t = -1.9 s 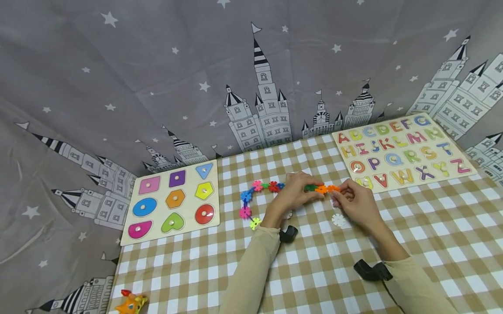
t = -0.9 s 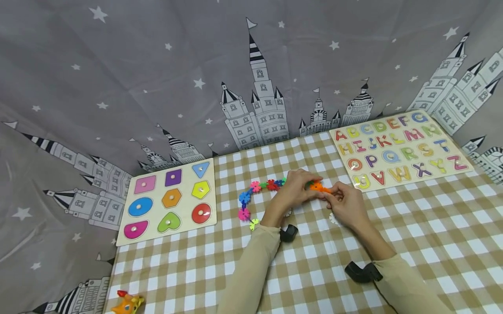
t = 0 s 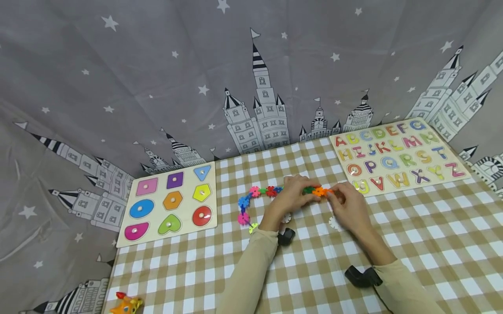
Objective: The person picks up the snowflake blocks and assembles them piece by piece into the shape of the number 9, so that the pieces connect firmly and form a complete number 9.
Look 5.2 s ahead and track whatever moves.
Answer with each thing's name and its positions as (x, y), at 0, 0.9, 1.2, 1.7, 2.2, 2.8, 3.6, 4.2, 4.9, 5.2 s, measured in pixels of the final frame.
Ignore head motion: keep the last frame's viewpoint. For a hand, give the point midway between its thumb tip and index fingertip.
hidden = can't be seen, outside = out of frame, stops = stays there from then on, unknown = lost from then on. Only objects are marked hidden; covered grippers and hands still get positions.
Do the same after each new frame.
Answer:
multicolored snowflake block chain: (271, 191) (271, 192) (271, 192) (271, 191) (271, 190) (284, 182) (274, 181) stops
white snowflake block: (333, 222) (333, 222) (333, 222) (333, 222) (333, 222) (335, 222) (341, 206) (338, 196) (335, 195) (333, 197)
left hand: (311, 192) (312, 192) (312, 193) (312, 194) (312, 191) (290, 188) (306, 190) (320, 193) stops
right hand: (318, 192) (319, 191) (317, 196) (318, 197) (317, 194) (322, 221) (325, 202) (327, 194) (324, 194) (323, 196)

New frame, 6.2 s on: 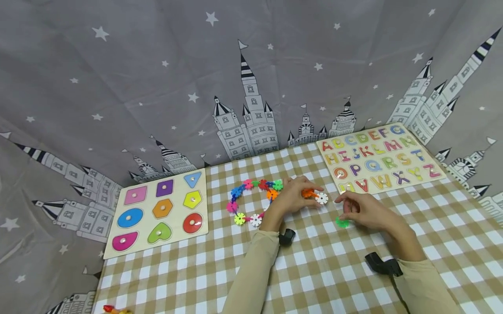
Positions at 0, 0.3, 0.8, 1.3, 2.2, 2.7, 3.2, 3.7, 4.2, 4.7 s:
multicolored snowflake block chain: (264, 185) (264, 184) (264, 184) (263, 184) (262, 184) (265, 184) (271, 182) (285, 181) stops
orange snowflake block: (314, 196) (314, 196) (314, 198) (314, 197) (314, 198) (311, 200) (312, 211) (290, 230) (289, 235) (288, 236)
white snowflake block: (321, 198) (321, 200) (321, 201) (321, 200) (320, 200) (318, 204) (315, 218) (287, 238) (286, 244) (286, 245)
green snowflake block: (343, 222) (342, 221) (333, 211) (331, 202) (328, 202) (326, 207) (322, 228) (285, 249) (282, 256) (283, 256)
left hand: (312, 198) (312, 200) (313, 201) (313, 201) (311, 197) (266, 195) (268, 200) (264, 196) (261, 199) (274, 237)
right hand: (327, 210) (331, 221) (324, 211) (320, 203) (319, 204) (311, 205) (303, 213) (296, 219) (289, 214) (281, 185)

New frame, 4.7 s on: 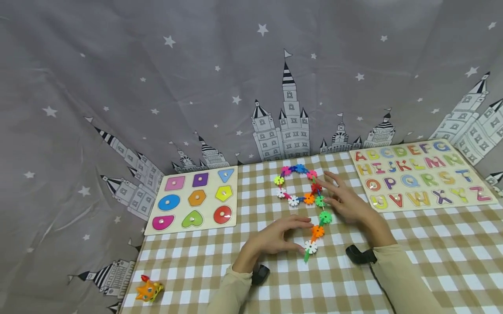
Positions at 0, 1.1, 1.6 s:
orange snowflake block: (314, 239) (308, 247) (306, 246)
white snowflake block: (310, 248) (306, 256) (303, 255)
green snowflake block: (307, 256) (303, 268) (299, 268)
left hand: (299, 237) (302, 249) (298, 251)
right hand: (310, 189) (300, 199) (301, 190)

